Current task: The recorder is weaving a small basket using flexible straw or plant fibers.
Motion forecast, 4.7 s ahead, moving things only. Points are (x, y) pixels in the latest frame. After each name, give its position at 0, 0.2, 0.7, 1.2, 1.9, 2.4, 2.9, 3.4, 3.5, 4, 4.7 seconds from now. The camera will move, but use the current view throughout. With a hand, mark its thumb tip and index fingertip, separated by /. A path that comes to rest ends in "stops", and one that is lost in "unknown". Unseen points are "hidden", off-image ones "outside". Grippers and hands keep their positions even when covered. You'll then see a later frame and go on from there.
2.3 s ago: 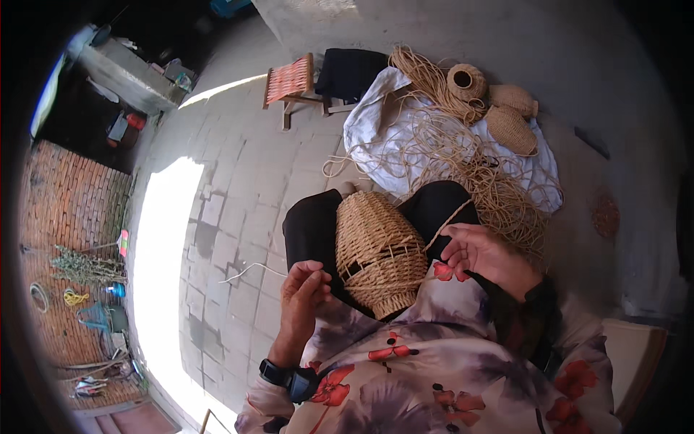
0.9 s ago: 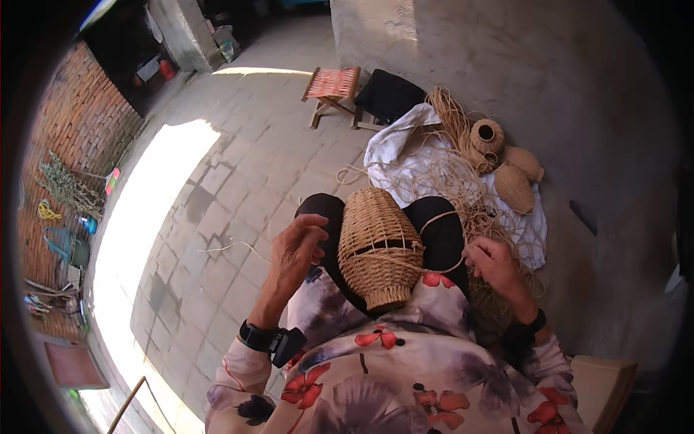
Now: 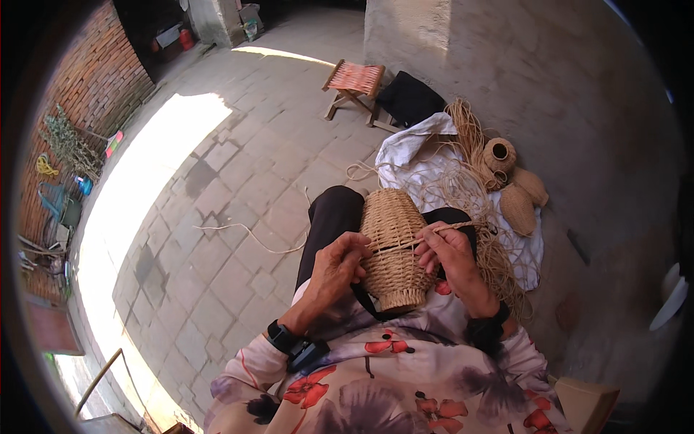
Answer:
unfinished woven straw basket: (393, 250) (393, 250) (391, 233) (397, 225) (409, 223) (400, 220) (401, 228) (405, 228) (406, 227) (415, 229) (415, 223)
twisted straw weaving strand: (434, 231) (435, 234) (436, 238) (441, 236) (456, 262) (450, 225) (437, 237) (422, 241) (397, 241) (452, 233) (448, 233)
left hand: (359, 251)/(367, 243) (364, 256)/(375, 244) (377, 248)/(376, 231) (397, 248)/(396, 241) (408, 247)/(407, 243) (403, 247)/(409, 235) (397, 235)/(401, 212) (388, 294)/(391, 275) (347, 256)/(341, 245) (406, 195)/(409, 185) (418, 240)/(414, 233)
right hand: (429, 231)/(419, 237) (431, 235)/(421, 241) (435, 236)/(422, 241) (430, 244)/(426, 240) (432, 279)/(433, 269) (420, 250)/(424, 247) (428, 244)/(429, 244) (433, 237)/(433, 233) (436, 241)/(434, 235) (466, 238)/(468, 235) (433, 245)/(441, 242)

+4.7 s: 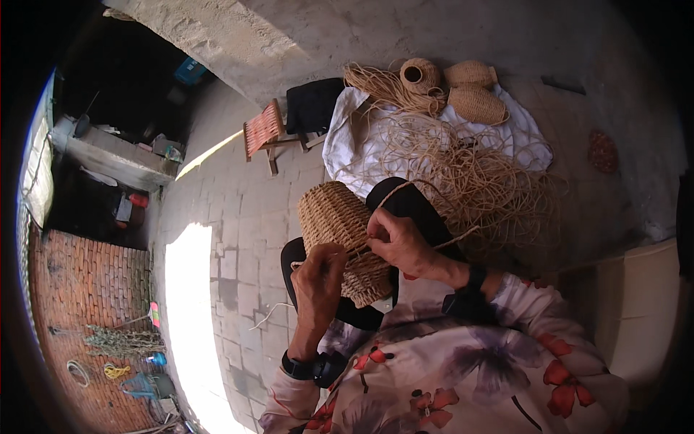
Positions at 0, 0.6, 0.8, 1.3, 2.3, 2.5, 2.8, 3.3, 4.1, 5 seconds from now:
unfinished woven straw basket: (343, 237) (343, 236) (342, 236) (349, 242) (352, 249) (352, 249) (351, 250) (352, 248) (350, 245) (343, 234)
twisted straw weaving strand: (374, 222) (379, 236) (378, 235) (370, 247) (373, 243) (356, 252) (363, 251) (467, 210) (387, 233) (391, 227)
left hand: (343, 256)/(338, 252) (360, 257)/(358, 258) (359, 257)/(357, 257) (349, 266)/(346, 263) (316, 249)/(309, 234) (237, 271)/(235, 267) (234, 323)/(235, 320) (325, 281)/(325, 274) (347, 273)/(350, 255) (339, 275)/(334, 271)
right hand: (372, 241)/(376, 234) (383, 243)/(384, 241) (383, 245)/(381, 242) (368, 254)/(363, 253) (393, 239)/(400, 239) (428, 209)/(435, 214) (417, 212)/(407, 198) (528, 166)/(533, 165) (400, 221)/(393, 226) (386, 242)/(382, 240)

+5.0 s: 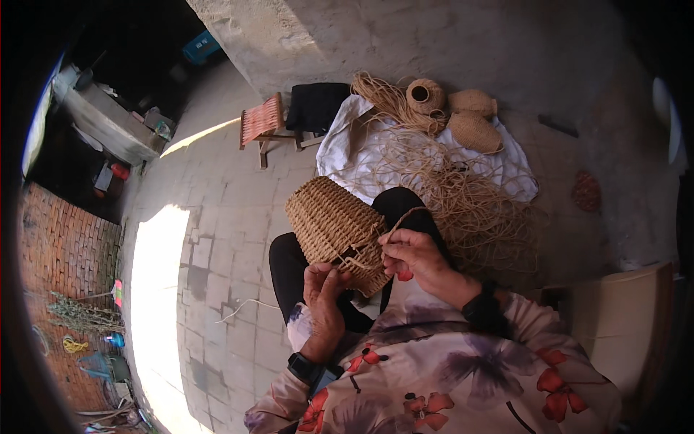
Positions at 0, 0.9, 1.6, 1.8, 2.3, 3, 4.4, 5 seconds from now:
twisted straw weaving strand: (391, 231) (387, 233) (389, 228) (380, 231) (411, 237) (442, 222) (391, 257) (390, 239)
left hand: (333, 272)/(328, 268) (359, 278)/(352, 270) (347, 275)/(344, 268) (334, 276)/(329, 269) (329, 272)/(323, 268) (334, 271)/(331, 260) (352, 270)/(352, 261) (335, 262)/(328, 256)
right hand: (386, 245)/(381, 243) (381, 246)/(385, 241) (380, 236)/(382, 237) (372, 248)/(377, 248) (418, 221)/(426, 218) (495, 178)/(491, 183) (391, 241)/(391, 241) (374, 234)/(380, 244)

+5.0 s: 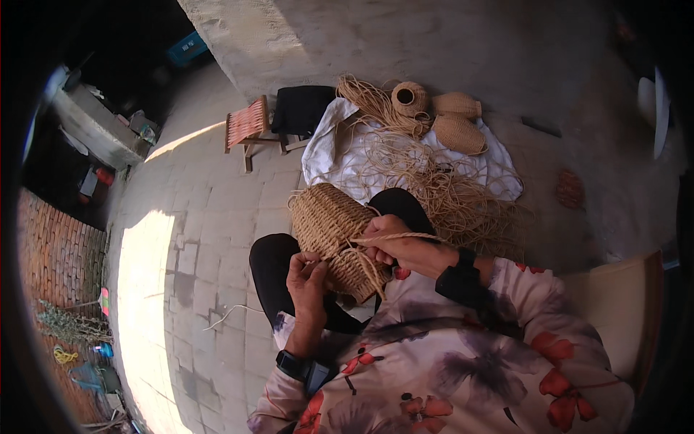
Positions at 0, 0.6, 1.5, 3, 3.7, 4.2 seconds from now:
twisted straw weaving strand: (380, 239) (417, 218) (413, 221) (368, 230) (376, 233) (377, 234)
left hand: (326, 263)/(319, 257) (314, 268)/(311, 263) (340, 259)/(343, 231) (313, 264)/(315, 257) (330, 263)/(332, 247) (334, 267)/(340, 249)
right hand: (364, 234)/(370, 244) (467, 189)/(469, 193) (475, 196)/(475, 196) (366, 219)/(374, 229) (381, 223)/(383, 233) (381, 227)/(382, 235)

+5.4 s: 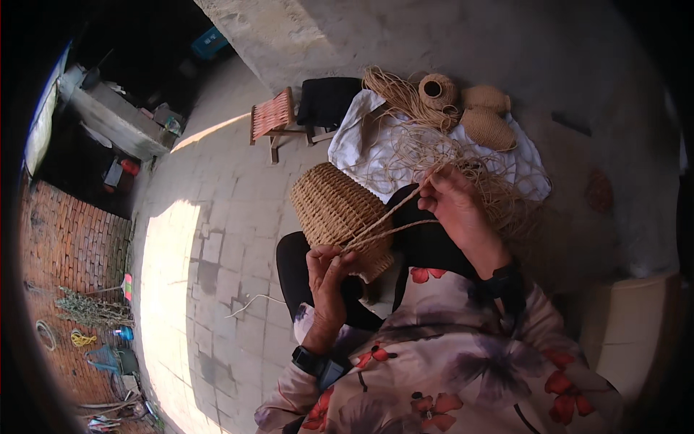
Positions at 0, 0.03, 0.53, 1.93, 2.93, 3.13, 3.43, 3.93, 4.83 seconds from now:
unfinished woven straw basket: (342, 220) (346, 222) (348, 219) (351, 226) stops
twisted straw weaving strand: (399, 206) (404, 212) (397, 226) (434, 222) (435, 226) (431, 226) (437, 227) (453, 242) (415, 243)
left hand: (337, 259)/(331, 249) (342, 260)/(336, 250) (365, 270)/(356, 255) (344, 266)/(339, 252) (338, 266)/(336, 259) stops
right hand: (438, 177)/(433, 178) (439, 181)/(434, 180) (394, 234)/(397, 234) (467, 192)/(473, 188) (448, 179)/(448, 182) (426, 189)/(420, 189) (454, 180)/(449, 181) (454, 190)/(451, 192) (397, 233)/(398, 233)

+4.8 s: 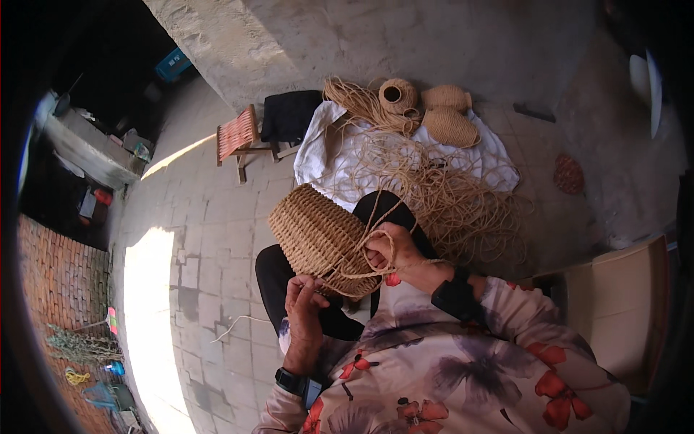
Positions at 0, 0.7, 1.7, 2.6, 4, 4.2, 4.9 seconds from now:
unfinished woven straw basket: (324, 240) (320, 240) (333, 254) (331, 249) (332, 255) stops
twisted straw weaving strand: (385, 250) (375, 244) (388, 241) (401, 232) (387, 241) (418, 230) (385, 247)
left hand: (310, 281)/(309, 279) (308, 277)/(311, 276) (306, 282)/(299, 281) (344, 291)/(338, 285) (296, 285)/(301, 284) (294, 283)/(299, 284) (303, 292)/(306, 289)
right hand: (366, 242)/(368, 242) (363, 240)/(370, 251) (364, 256)/(374, 247) (385, 244)/(390, 254) (401, 218)/(406, 214) (478, 189)/(482, 187) (392, 234)/(398, 232)

